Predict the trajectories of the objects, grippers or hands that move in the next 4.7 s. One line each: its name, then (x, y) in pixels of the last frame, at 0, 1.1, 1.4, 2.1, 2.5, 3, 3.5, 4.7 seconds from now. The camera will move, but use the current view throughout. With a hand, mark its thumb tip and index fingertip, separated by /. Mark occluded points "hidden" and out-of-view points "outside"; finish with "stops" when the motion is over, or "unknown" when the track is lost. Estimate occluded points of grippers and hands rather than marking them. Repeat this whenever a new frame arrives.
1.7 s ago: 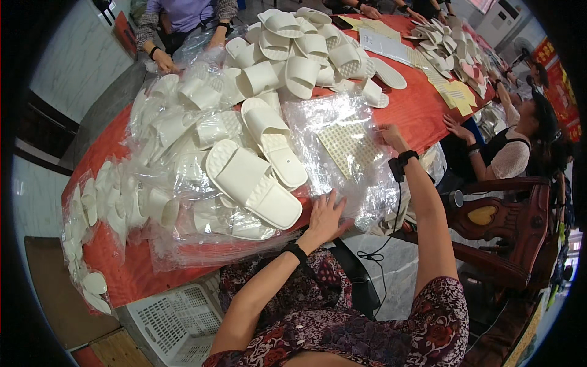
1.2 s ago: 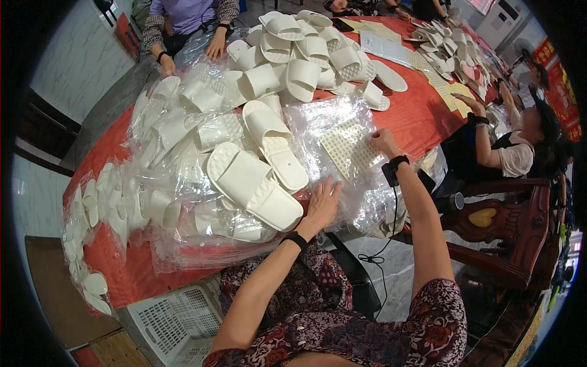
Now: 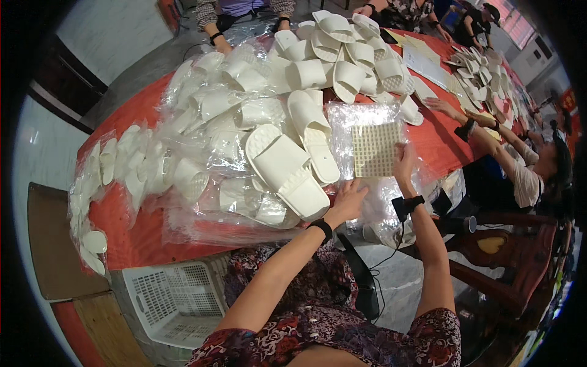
white slipper: (286, 172) (280, 177) (258, 188) (246, 201) (254, 205) (257, 223) stops
white slipper: (313, 136) (308, 131) (308, 135) (289, 174) (287, 176) (289, 176) (293, 201) (294, 213)
left hand: (359, 208)/(367, 187) (280, 187)/(260, 152) (255, 197)/(236, 164) (241, 218)/(223, 188) (262, 216)/(244, 182) (260, 176)/(255, 167) (256, 172)/(256, 168) (260, 173)/(259, 171)
right hand: (398, 150)/(397, 146) (314, 135)/(313, 132) (307, 143)/(309, 140) (279, 189)/(286, 190) (280, 195)/(283, 194) (283, 196)/(283, 192) (280, 174)/(283, 168) (290, 192)/(292, 187)

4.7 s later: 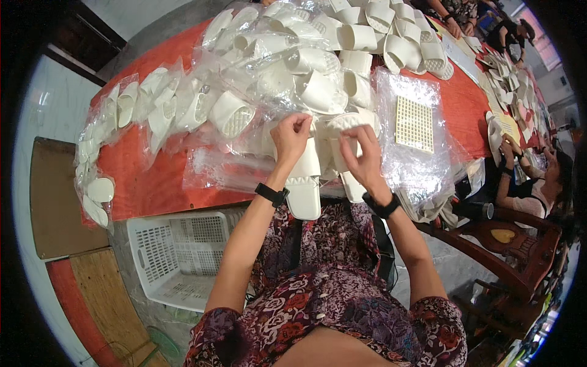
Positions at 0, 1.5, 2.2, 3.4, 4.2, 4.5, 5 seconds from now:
white slipper: (304, 170) (302, 163) (380, 122) (461, 118) stops
white slipper: (352, 156) (347, 152) (410, 119) (477, 116) stops
white slipper: hidden hidden hidden (301, 150) (293, 138) (292, 135) (284, 121)
clear plastic bag: hidden hidden hidden (300, 152) (290, 133) (289, 132) (293, 149)
left hand: (308, 118)/(306, 118) (296, 140)/(293, 136) (329, 122)/(331, 113) (278, 180)/(280, 173) (261, 169)/(262, 161) (263, 165)/(265, 159) (218, 164)/(253, 156)
right hand: (344, 139)/(347, 134) (318, 173)/(329, 166) (407, 127)/(410, 124) (394, 144)/(391, 137) (278, 100)/(273, 90) (313, 105)/(307, 96) (348, 175)/(337, 175)

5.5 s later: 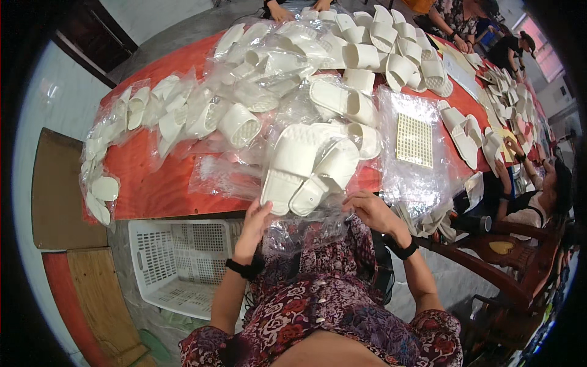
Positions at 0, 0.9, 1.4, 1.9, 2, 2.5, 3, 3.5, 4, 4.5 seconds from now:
white slipper: (289, 168) (297, 175) (304, 175) (301, 180) (302, 179) (315, 182) stops
white slipper: (326, 176) (334, 182) (332, 193) (330, 195) (329, 195) (340, 201) stops
clear plastic bag: (307, 179) (313, 173) (305, 153) (304, 147) (304, 145) (306, 134) (317, 105) (353, 170) (345, 177) (363, 191)
left hand: (270, 203)/(272, 196) (263, 162)/(266, 162) (249, 141)/(250, 141) (250, 130)/(252, 129) (254, 134)/(255, 132) (253, 121)/(255, 119) (251, 74)/(252, 72) (323, 101)/(321, 104) (341, 168)/(341, 134) (344, 171)/(345, 144)
right hand: (362, 210)/(348, 207) (368, 146)/(367, 146) (366, 116)/(364, 116) (359, 138)/(353, 141) (359, 134)/(353, 138) (366, 101)/(359, 105) (409, 76)/(402, 76) (422, 119)/(417, 124) (384, 143)/(382, 147) (390, 166)/(387, 170)

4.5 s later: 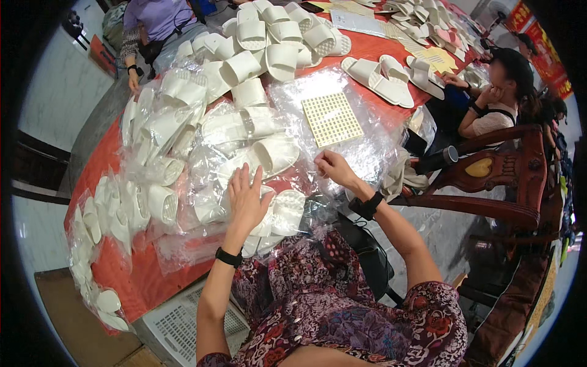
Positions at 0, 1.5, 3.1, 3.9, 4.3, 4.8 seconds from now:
yellow sticker sheet: (332, 118) (326, 117) (360, 230) (317, 127) (329, 114) (328, 115)
clear plastic bag: (307, 193) (332, 155) (334, 137) (345, 145) (345, 146) (349, 148)
left hand: (271, 192)/(258, 167) (319, 172)/(317, 147) (332, 164)/(324, 149) (322, 172)/(320, 153) (330, 177)/(327, 156) (340, 189)/(343, 161)
right hand: (316, 159)/(316, 162) (348, 123)/(350, 122) (366, 210)/(356, 209) (338, 125)/(338, 111) (349, 114)/(352, 103) (390, 151)/(391, 142)

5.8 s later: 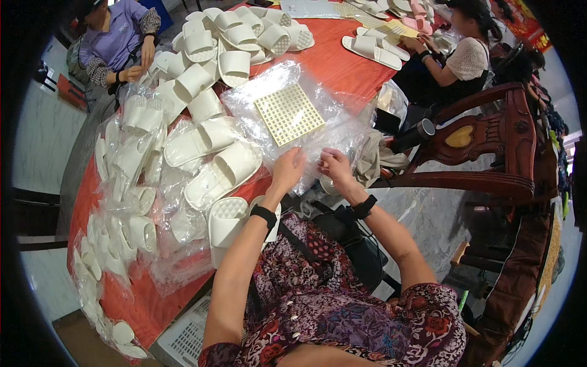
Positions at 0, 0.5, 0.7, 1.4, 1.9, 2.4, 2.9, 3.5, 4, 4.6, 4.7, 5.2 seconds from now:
white slipper: (227, 228) (227, 228) (227, 228) (227, 228) (227, 228) (227, 228) (236, 225) (209, 223) (194, 169) (179, 188) stops
white slipper: (267, 217) (267, 217) (267, 217) (267, 217) (267, 217) (267, 217) (254, 232) (227, 224) (218, 155) (215, 165) stops
clear plastic bag: (321, 147) (325, 144) (329, 143) (324, 148) (321, 135) (303, 151) stops
long packet of clear plastic ties: (185, 271) (185, 271) (185, 271) (185, 271) (185, 271) (185, 271) (185, 271) (185, 271) (185, 271) (185, 271) (196, 263) (197, 270)
left hand: (305, 155)/(302, 150) (294, 144)/(294, 144) (296, 143)/(296, 142) (297, 150)/(298, 142) (304, 148)/(304, 137) (286, 185)/(276, 161) (235, 229)/(225, 213) (197, 223)/(185, 215) (197, 248)/(192, 243) (225, 255)/(202, 237) (225, 255)/(203, 238) (214, 260)/(194, 248)
right hand: (324, 154)/(323, 154) (312, 156)/(310, 144) (298, 162)/(301, 150) (342, 157)/(342, 162) (323, 141)/(321, 140) (333, 175)/(337, 168) (259, 218)/(255, 203) (207, 210)/(208, 201) (184, 136)/(190, 128) (246, 196)/(241, 191) (261, 222)/(253, 214) (252, 230)/(238, 221)

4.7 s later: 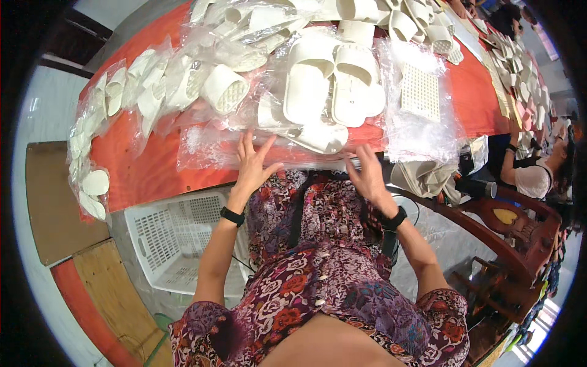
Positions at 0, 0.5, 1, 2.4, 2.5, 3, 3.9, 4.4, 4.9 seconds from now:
white slipper: (308, 78) (308, 78) (308, 78) (308, 78) (308, 78) (308, 78) (308, 78) (304, 80) (305, 102)
long packet of clear plastic ties: (266, 153) (258, 161) (257, 161) (250, 158) (250, 158) (255, 157) stops
thin clear plastic tie: hidden hidden hidden (385, 164) (387, 163) (380, 177) (318, 142) hidden hidden
left hand: (279, 165)/(273, 135) (263, 163)/(253, 139) (265, 168)/(256, 152) (319, 155)/(321, 152) (319, 155)/(320, 152) (333, 172)/(334, 165) (280, 119)/(288, 125) (279, 108)/(268, 101) (292, 142)/(279, 132)
right hand: (350, 159)/(350, 147) (325, 160)/(321, 144) (354, 148)/(351, 137) (424, 173)/(424, 176) (426, 174)/(426, 177) (425, 189)/(426, 194) (347, 176)/(352, 171) (353, 116)/(362, 104) (359, 121)/(366, 112)

